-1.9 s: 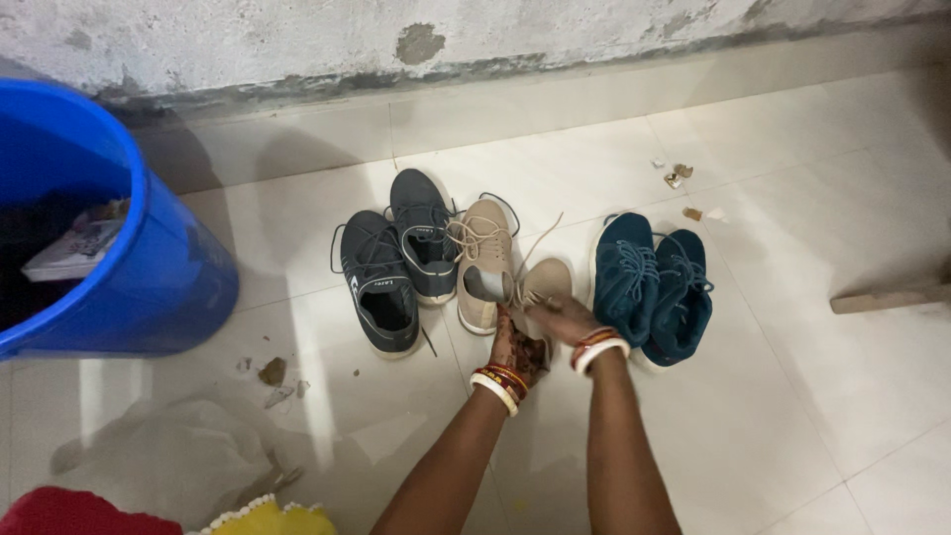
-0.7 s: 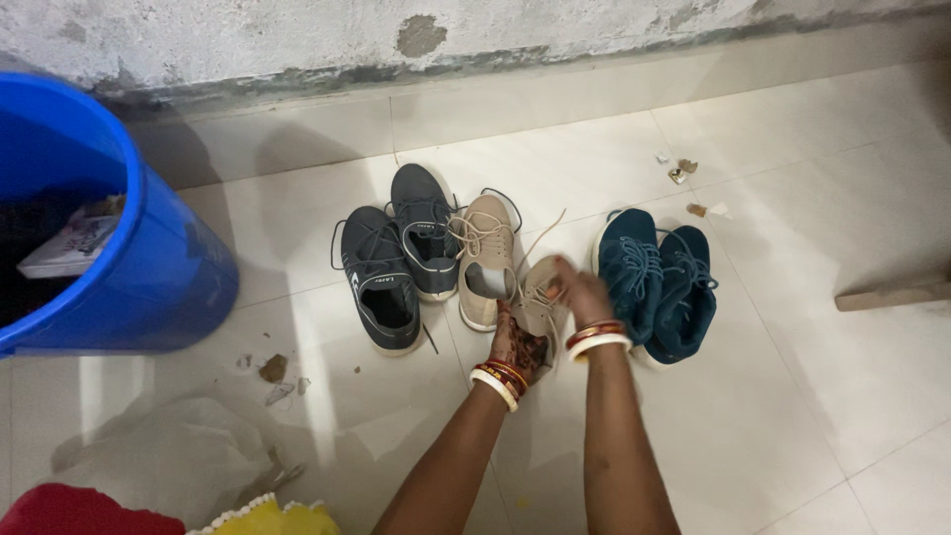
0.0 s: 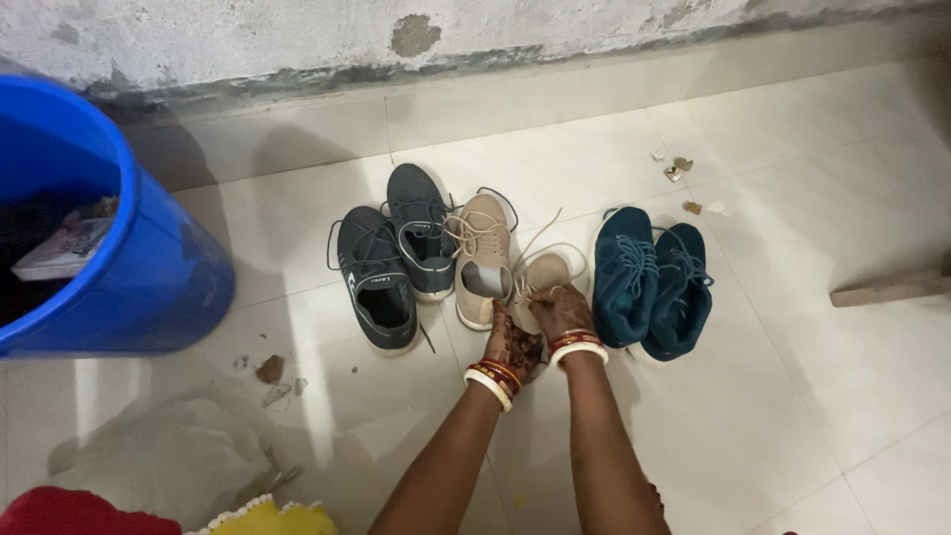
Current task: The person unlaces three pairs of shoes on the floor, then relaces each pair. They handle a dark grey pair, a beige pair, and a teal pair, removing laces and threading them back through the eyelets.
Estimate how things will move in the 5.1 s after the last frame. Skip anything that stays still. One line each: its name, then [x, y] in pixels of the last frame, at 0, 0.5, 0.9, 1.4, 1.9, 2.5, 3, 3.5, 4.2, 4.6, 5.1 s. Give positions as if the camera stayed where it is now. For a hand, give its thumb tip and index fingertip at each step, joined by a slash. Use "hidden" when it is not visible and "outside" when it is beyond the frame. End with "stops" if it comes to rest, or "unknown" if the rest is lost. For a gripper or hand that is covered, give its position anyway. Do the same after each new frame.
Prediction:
beige shoelace: [532, 282] [561, 284] [566, 304] [543, 283] [565, 267] [559, 275] [544, 279] [582, 282] [540, 280] [528, 297] [632, 271]
left hand: [495, 301]/[540, 303] [495, 300]/[523, 308] [495, 297]/[528, 299] [496, 300]/[541, 302] [494, 300]/[527, 308] [499, 297]/[530, 306] [498, 300]/[534, 300] [495, 301]/[526, 307] [496, 304]/[545, 306] [496, 303]/[524, 302] [497, 304]/[519, 310]
right hand: [533, 305]/[535, 299] [620, 248]/[593, 275] [610, 278]/[635, 274] [531, 298]/[542, 293] [614, 216]/[596, 235] [573, 280]/[583, 278] [535, 302]/[542, 299] [677, 240]/[656, 246] [534, 298]/[541, 296] [574, 240]/[566, 268] [831, 209]/[774, 205]

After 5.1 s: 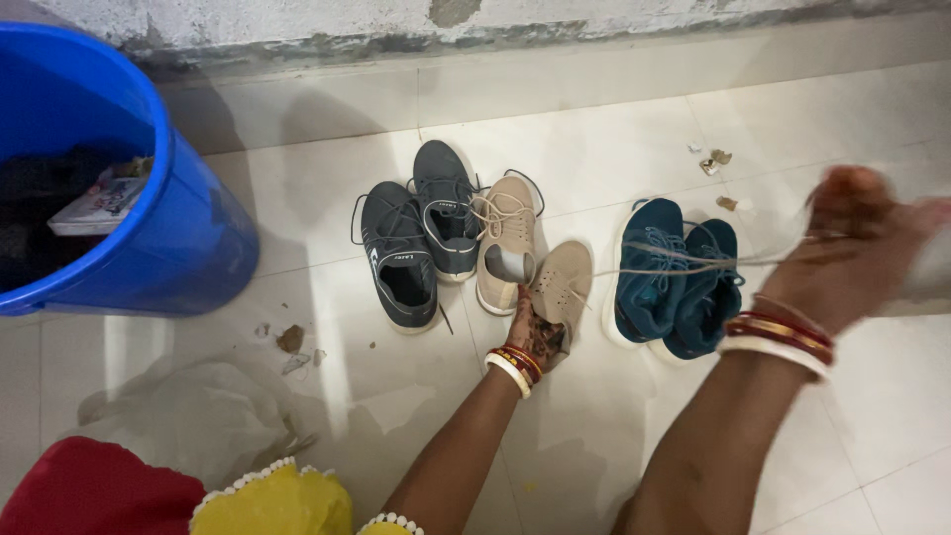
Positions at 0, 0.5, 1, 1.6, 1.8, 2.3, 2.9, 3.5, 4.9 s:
beige sneaker: [560, 291] [558, 287] [564, 289] [569, 266] [569, 256] [567, 263] [566, 305] [570, 239] [581, 237]
beige sneaker: [507, 244] [507, 244] [507, 244] [507, 244] [507, 244] [507, 244] [507, 244] [517, 223] [512, 218]
teal sneaker: [648, 269] [648, 269] [648, 269] [648, 269] [648, 269] [648, 269] [648, 269] [648, 269] [645, 318]
beige shoelace: [684, 263] [614, 266] [615, 199] [697, 195] [681, 188] [587, 231] [600, 249] stops
left hand: [517, 287]/[539, 295] [519, 286]/[553, 291] [519, 285]/[546, 290] [521, 276]/[550, 288] [522, 262]/[557, 271] [551, 283]/[557, 291] [512, 292]/[519, 291] [506, 286]/[492, 264] [542, 319]/[549, 318]
right hand: [901, 207]/[835, 198] [575, 286]/[576, 273] [644, 189]/[640, 182] [765, 167]/[775, 156] [731, 171]/[736, 155] [582, 229]/[579, 223] [566, 316]/[585, 300] [591, 261]/[591, 254] [594, 308]/[616, 264]

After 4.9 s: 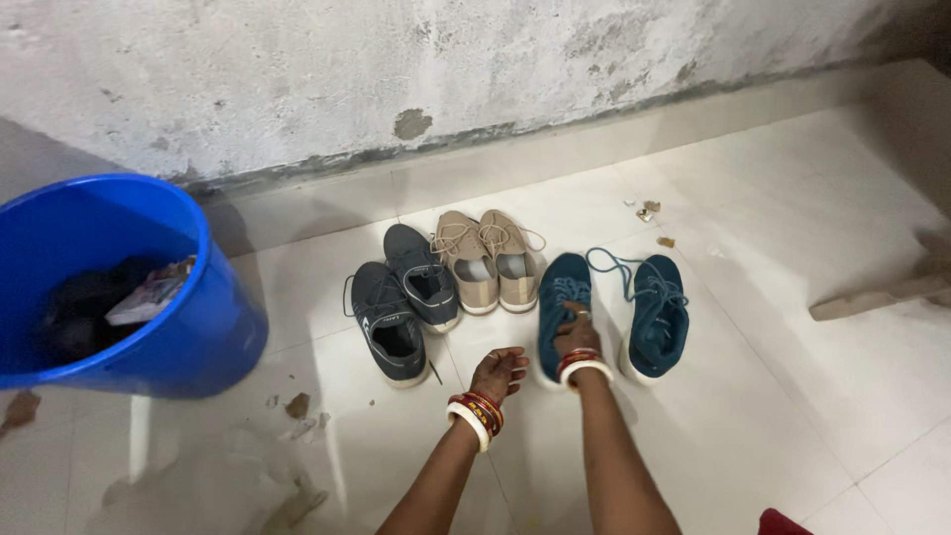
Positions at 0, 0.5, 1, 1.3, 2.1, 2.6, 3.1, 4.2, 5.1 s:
teal sneaker: [565, 308] [556, 331] [540, 345] [533, 354] [529, 347] [533, 349] [529, 344] [523, 347] [519, 341]
teal shoelace: [568, 293] [568, 293] [568, 293] [568, 293] [534, 337] [543, 327] [533, 325] [527, 333] [521, 320]
left hand: [514, 351]/[521, 352] [533, 387]/[530, 376] [534, 421]/[526, 429] [541, 424]/[538, 438] [521, 359]/[530, 370] [521, 367]/[535, 387] [524, 362]/[529, 379] [505, 359]/[528, 359] [506, 351]/[539, 347]
right hand: [557, 341]/[571, 303] [532, 360]/[525, 352] [530, 389]/[517, 387] [526, 397]/[521, 396] [541, 339]/[549, 340] [597, 292]/[591, 291] [551, 342]/[557, 327] [556, 377]/[540, 350] [527, 342]/[530, 343]

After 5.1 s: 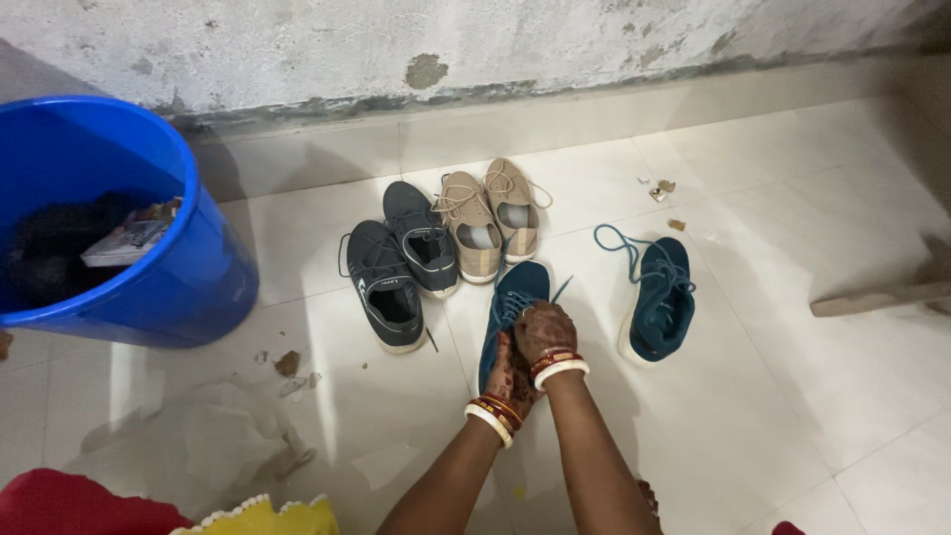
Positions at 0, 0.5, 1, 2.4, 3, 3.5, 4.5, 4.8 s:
left hand: [500, 331]/[535, 325] [492, 334]/[526, 327] [488, 320]/[518, 321] [500, 335]/[519, 334] [500, 333]/[527, 335] [496, 330]/[508, 331] stops
right hand: [522, 322]/[525, 322] [525, 297]/[530, 321] [515, 314]/[509, 292] [514, 302]/[515, 317] [530, 332]/[529, 329] [584, 300]/[580, 305] [619, 294]/[617, 292] [626, 289]/[628, 294]

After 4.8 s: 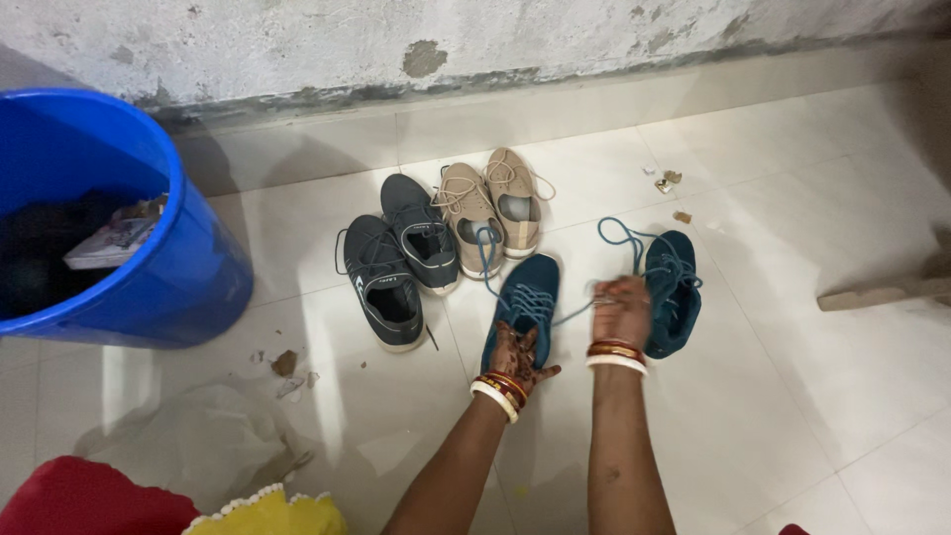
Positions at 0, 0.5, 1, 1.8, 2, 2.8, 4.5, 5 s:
teal sneaker: [523, 311] [518, 311] [514, 306] [514, 310] [502, 315] [513, 310] stops
teal shoelace: [532, 305] [519, 300] [506, 295] [516, 297] [497, 282] [522, 287] [519, 286] [516, 294]
left hand: [496, 324]/[513, 322] [499, 359]/[516, 333] [500, 318]/[539, 311] [496, 322]/[530, 324] [498, 321]/[537, 321] [490, 322]/[511, 317] stops
right hand: [628, 283]/[630, 289] [541, 305]/[544, 299] [515, 310]/[525, 315] [564, 259]/[543, 247] [513, 275]/[501, 262] [592, 214]/[594, 185] [590, 257]/[574, 266] [577, 286]/[558, 296]

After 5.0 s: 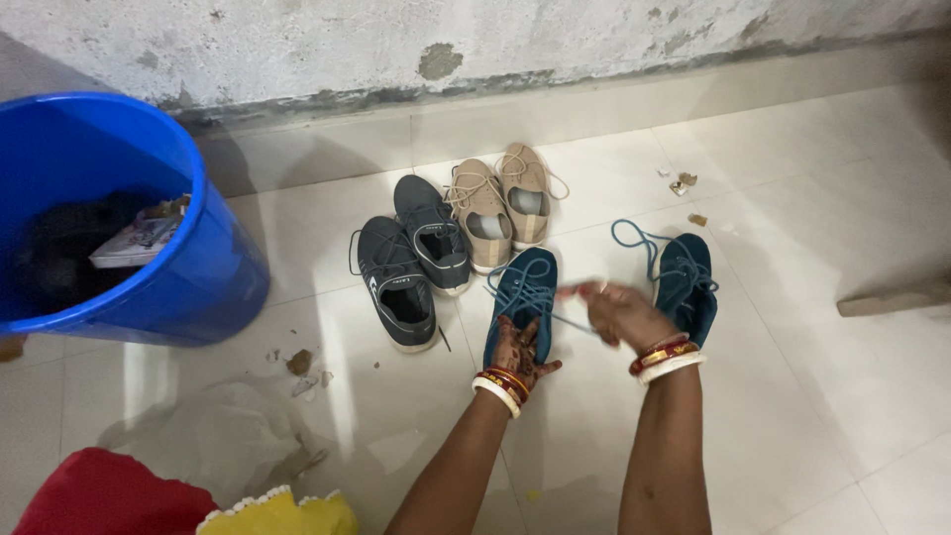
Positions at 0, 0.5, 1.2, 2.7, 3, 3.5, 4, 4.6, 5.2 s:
teal shoelace: [530, 294] [536, 296] [521, 281] [529, 287] [520, 286] [529, 289] [522, 282] [561, 284] [537, 283]
left hand: [500, 321]/[519, 316] [503, 320]/[515, 311] [514, 315]/[539, 308] [513, 321]/[518, 315] [516, 324]/[526, 316] [520, 320]/[522, 315] [520, 318]/[529, 313] [516, 323]/[523, 317] [527, 317]/[538, 305]
right hand: [592, 288]/[574, 297] [602, 271]/[605, 265] [521, 323]/[521, 316] [576, 247]/[567, 237] [584, 239]/[565, 222] [551, 285]/[559, 297] [526, 305]/[532, 307] [627, 257]/[614, 257] [523, 311]/[526, 306]

